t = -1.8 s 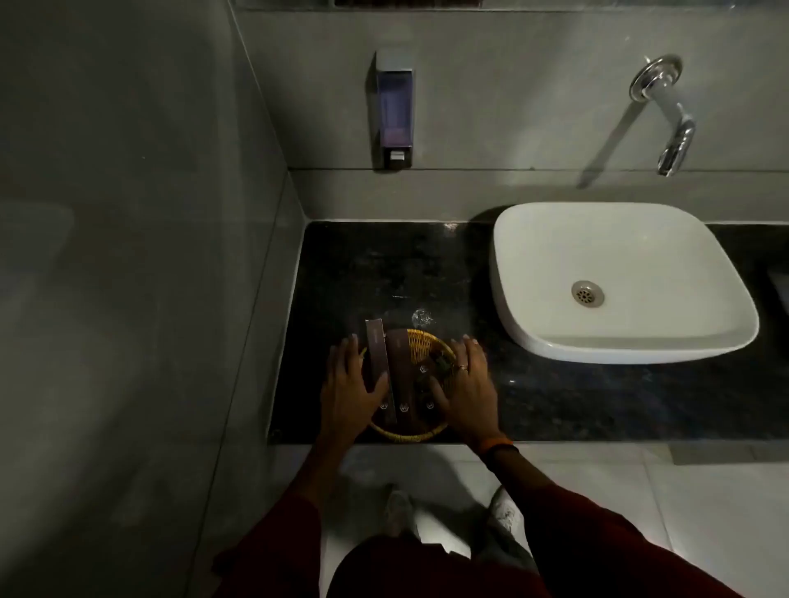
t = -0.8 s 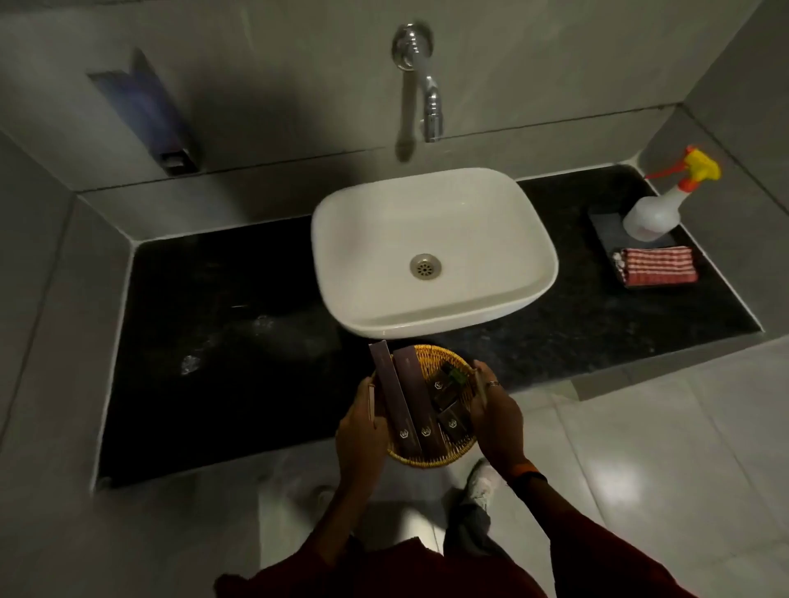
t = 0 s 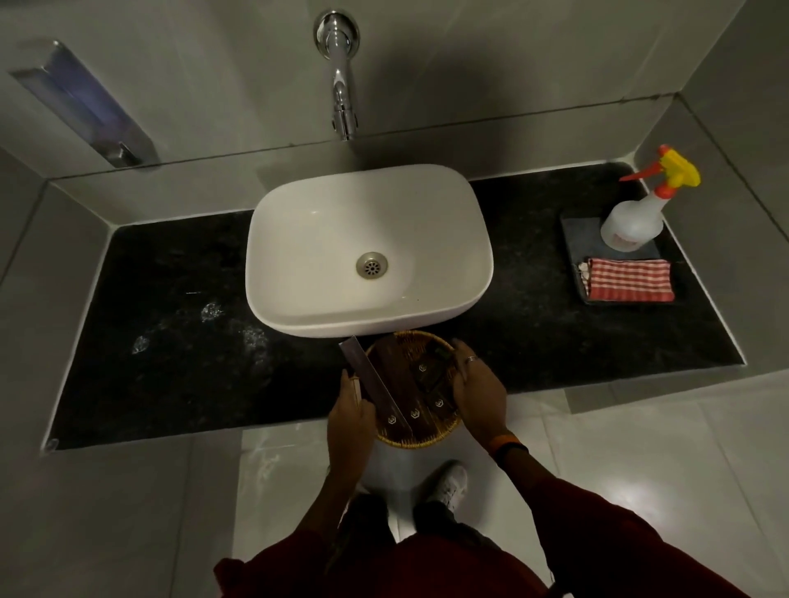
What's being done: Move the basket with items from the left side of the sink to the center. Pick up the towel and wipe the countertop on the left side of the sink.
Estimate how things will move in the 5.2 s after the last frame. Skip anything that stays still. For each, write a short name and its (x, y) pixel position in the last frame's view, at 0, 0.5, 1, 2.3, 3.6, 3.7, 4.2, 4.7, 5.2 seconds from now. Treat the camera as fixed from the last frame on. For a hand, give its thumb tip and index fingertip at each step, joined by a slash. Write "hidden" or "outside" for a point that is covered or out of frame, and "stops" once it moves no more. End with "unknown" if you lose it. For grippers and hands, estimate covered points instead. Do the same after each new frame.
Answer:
round wicker basket of toiletries: (411, 388) (386, 382) stops
red and white checked towel: (629, 280) (629, 280) (629, 280) (398, 248) (248, 360) (249, 348) (214, 307) (182, 307) (186, 302)
left hand: (367, 399)/(357, 369) (444, 364)/(431, 324) (613, 270)/(603, 252) (358, 224)/(365, 220) (188, 393)/(181, 366) (188, 392)/(181, 364) (189, 395)/(178, 364) (183, 392)/(175, 364) (215, 301)/(203, 275)
right hand: (459, 368)/(459, 340) (475, 351)/(496, 320) (628, 282)/(658, 266) (418, 232)/(433, 217) (225, 362)/(266, 354) (224, 355)/(264, 339) (198, 318)/(213, 285) (183, 312)/(197, 280) (221, 336)/(244, 305)

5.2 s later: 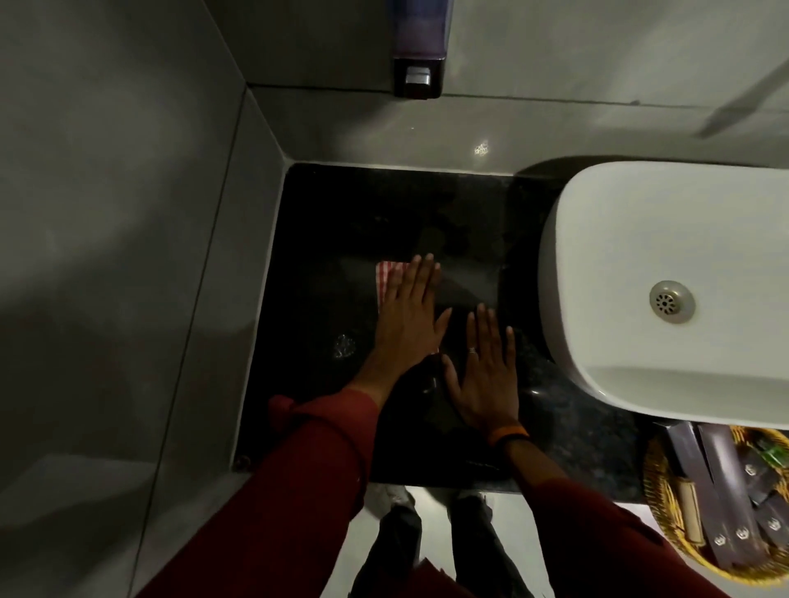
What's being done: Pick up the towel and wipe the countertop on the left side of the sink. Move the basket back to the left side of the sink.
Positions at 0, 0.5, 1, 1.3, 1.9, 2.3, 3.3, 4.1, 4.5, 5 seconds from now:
round wicker basket of toiletries: (727, 497) (727, 497) (727, 497) (727, 497) (727, 497) (727, 497) (727, 497) (727, 497) (731, 493) (626, 503)
red and white checked towel: (398, 296) (349, 330) (322, 427) (340, 475) (375, 475) (401, 469) (420, 287) stops
left hand: (449, 308)/(428, 265) (379, 307)/(343, 287) (340, 384)/(293, 383) (349, 429)/(300, 440) (350, 467)/(313, 447) (372, 456)/(365, 453) (386, 299)/(365, 255) (690, 530)/(670, 469) (721, 519)/(698, 459) (581, 494)/(576, 450)
right hand: (449, 356)/(478, 317) (448, 354)/(478, 314) (449, 355)/(479, 317) (449, 355)/(477, 317) (400, 464)/(410, 425) (420, 448)/(422, 436) (454, 305)/(463, 291) outside outside (730, 523)/(721, 504)

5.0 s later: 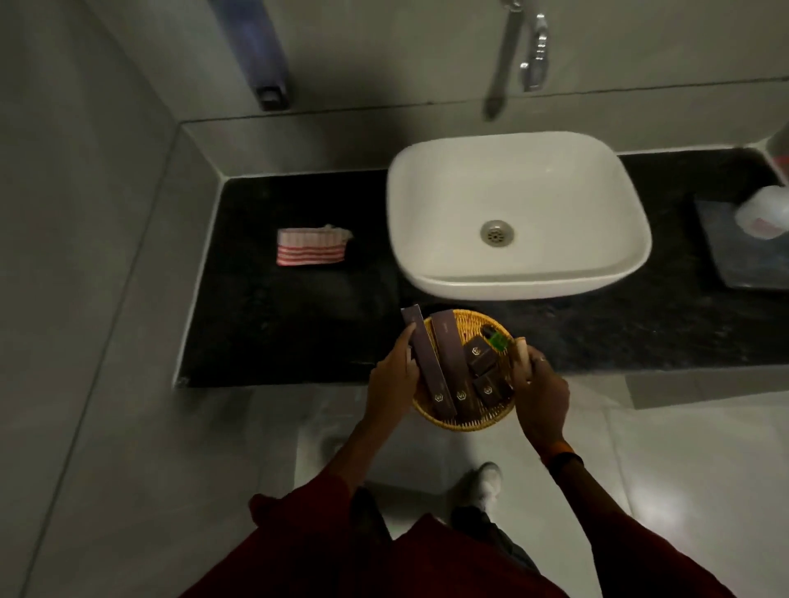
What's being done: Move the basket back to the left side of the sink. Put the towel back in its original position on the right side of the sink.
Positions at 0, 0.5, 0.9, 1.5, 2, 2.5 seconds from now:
round wicker basket of toiletries: (462, 369) (306, 332) stops
red and white checked towel: (312, 245) (312, 245) (312, 245) (312, 245) (308, 243) (374, 219)
left hand: (413, 352)/(409, 324) (258, 316)/(255, 288) (264, 311)/(259, 280) (272, 266)/(265, 233) (287, 238)/(280, 227) (348, 203)/(352, 183)
right hand: (521, 359)/(522, 354) (349, 324)/(361, 315) (350, 319)/(365, 310) (314, 268)/(331, 236) (330, 225)/(336, 232) (405, 215)/(414, 208)

